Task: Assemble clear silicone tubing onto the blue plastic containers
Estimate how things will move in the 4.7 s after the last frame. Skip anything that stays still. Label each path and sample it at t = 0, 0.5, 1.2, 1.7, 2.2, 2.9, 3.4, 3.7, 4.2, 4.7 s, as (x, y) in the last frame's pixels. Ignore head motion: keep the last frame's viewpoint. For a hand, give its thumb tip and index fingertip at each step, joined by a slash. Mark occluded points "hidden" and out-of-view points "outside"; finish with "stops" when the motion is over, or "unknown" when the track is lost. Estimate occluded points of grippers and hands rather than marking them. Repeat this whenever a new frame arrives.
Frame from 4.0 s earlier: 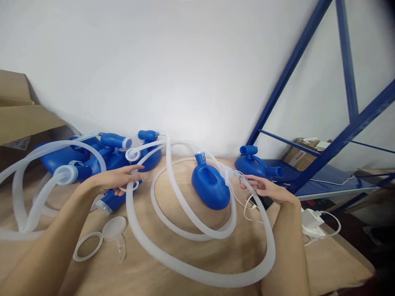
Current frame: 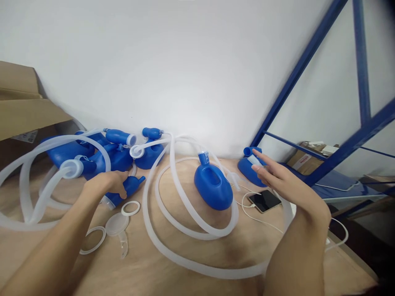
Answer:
blue plastic funnel with white rim: (123, 190) (144, 165) (165, 168) (164, 167) (171, 172) (176, 172) (177, 173) (168, 161) (170, 161) (176, 165)
long clear silicone tube: (210, 271) (201, 269) (199, 267) (197, 270) (188, 270) (192, 278) (191, 282) (176, 283) (157, 278) (145, 276)
left hand: (126, 195)/(130, 179) (140, 179)/(146, 140) (165, 180)/(181, 148) (164, 160)/(155, 154) (169, 162)/(155, 160) (175, 179)/(163, 159) (177, 187)/(170, 167) (164, 166)/(157, 146) (166, 167)/(157, 147) (171, 171)/(159, 152)
right hand: (250, 165)/(248, 156) (209, 171)/(199, 160) (213, 163)/(208, 173) (206, 171)/(204, 171) (213, 171)/(201, 167) (219, 174)/(207, 169) (223, 171)/(209, 171) (222, 170)/(220, 148) (214, 164)/(214, 154) (214, 165)/(207, 150)

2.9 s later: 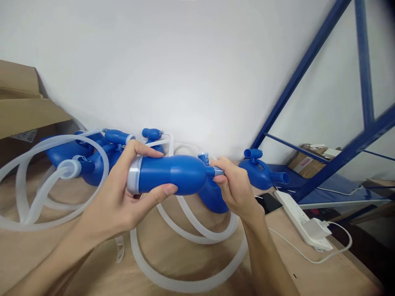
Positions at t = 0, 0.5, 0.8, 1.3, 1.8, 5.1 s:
blue plastic funnel with white rim: (171, 175) (173, 176) (164, 163) (166, 163) (173, 167) (207, 171)
blue plastic jug: (214, 197) (214, 197) (214, 197) (214, 197) (214, 197) (203, 198)
long clear silicone tube: (188, 286) (187, 291) (170, 292) (150, 286) (139, 284) (207, 292)
left hand: (171, 181)/(160, 161) (174, 190)/(167, 170) (162, 168)/(154, 147) (163, 169)/(154, 149) (169, 173)/(156, 153) (204, 192)/(195, 173)
right hand: (217, 177)/(205, 171) (222, 174)/(207, 173) (221, 173)/(219, 150) (212, 167)/(213, 156) (212, 167)/(206, 151) (215, 175)/(211, 170)

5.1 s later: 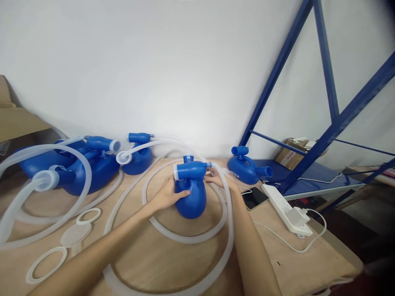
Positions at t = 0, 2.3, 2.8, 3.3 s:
blue plastic funnel with white rim: (191, 171) (160, 134) (169, 147) (176, 156)
blue plastic jug: (191, 198) (175, 162) (174, 171) (173, 179)
long clear silicone tube: (191, 290) (163, 258) (163, 271) (163, 282)
long clear silicone tube: (162, 229) hidden (218, 219) (235, 232)
left hand: (190, 192)/(183, 173) (173, 155)/(167, 149) unknown

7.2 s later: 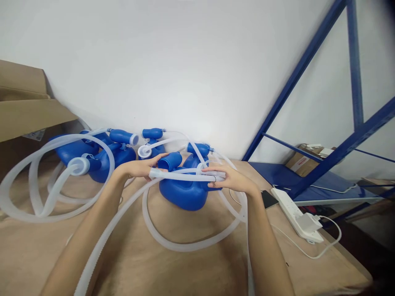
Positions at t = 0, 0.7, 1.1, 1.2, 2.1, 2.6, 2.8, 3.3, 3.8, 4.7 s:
blue plastic jug: (184, 191) (183, 194) (183, 194) (183, 194) (185, 192) (181, 195) (184, 192) (185, 195) (190, 202) (186, 193)
blue plastic funnel: (170, 161) (170, 167) (170, 167) (170, 167) (171, 163) (170, 169) (159, 171) (181, 170) (198, 180) (130, 172)
long clear silicone tube: (102, 243) (103, 246) (104, 248) (102, 248) (106, 204) (88, 271) (79, 247) (100, 240) (108, 257) (111, 249)
small white ring: hidden (115, 201) (114, 188) (113, 185) (160, 166) (157, 172) (145, 169) (160, 169) (179, 182) (117, 162)
left hand: (169, 173)/(169, 155) (107, 202)/(117, 195) (115, 199)/(119, 195) (113, 193)/(113, 192) (170, 169)/(162, 158) (168, 173)/(166, 165) (155, 176)/(155, 163) (167, 176)/(169, 156) (188, 194)/(188, 159) (131, 158)/(126, 160)

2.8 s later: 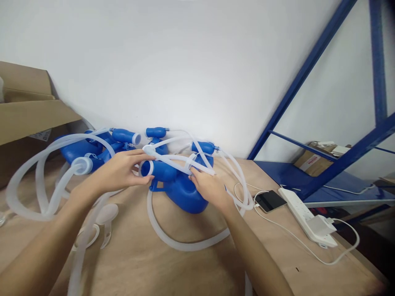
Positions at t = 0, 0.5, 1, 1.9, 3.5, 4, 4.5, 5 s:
blue plastic jug: (186, 192) (186, 197) (192, 204) (189, 194) (196, 199) stops
blue plastic funnel: (160, 171) (183, 170) (201, 181) (132, 171) (144, 182) stops
long clear silicone tube: (81, 247) (99, 243) (107, 261) (114, 248) (111, 247) (110, 243) (109, 249) (103, 268)
small white ring: (146, 169) (160, 169) (181, 184) (119, 161) (134, 190) stops
large white ring: (86, 238) (86, 238) (86, 238) (86, 238) hidden (165, 180) (170, 182) (173, 187)
left hand: (156, 176)/(157, 162) (168, 176)/(171, 155) (190, 196)/(190, 158) (132, 158)/(128, 160) (110, 214)/(125, 195) (171, 187)/(160, 188) (175, 193)/(172, 182) (184, 189)/(188, 178)
right hand: (192, 175)/(189, 169) (203, 157)/(198, 157) (220, 155)/(216, 153) (205, 178)/(206, 179) (198, 167)/(201, 167) (199, 165)/(200, 170) stops

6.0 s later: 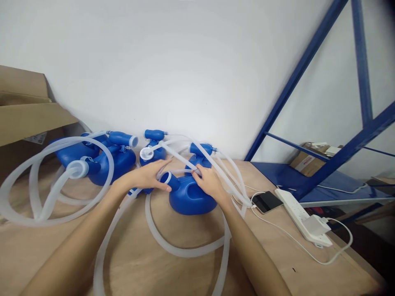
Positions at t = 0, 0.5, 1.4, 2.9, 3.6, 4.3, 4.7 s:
long clear silicone tube: (101, 251) (117, 249) (119, 249) (122, 248) (130, 246) (125, 247) (131, 246)
left hand: (174, 187)/(176, 161) (168, 144)/(163, 140) (156, 153)/(150, 149) (162, 155)/(151, 158) (169, 166)/(159, 159) (176, 171)/(164, 166) (175, 164)/(164, 162)
right hand: (193, 171)/(195, 175) (199, 170)/(196, 170) (196, 169)/(199, 165) (192, 165)/(190, 164) (193, 161)/(191, 167) (196, 160)/(192, 164) (194, 165)/(193, 166)

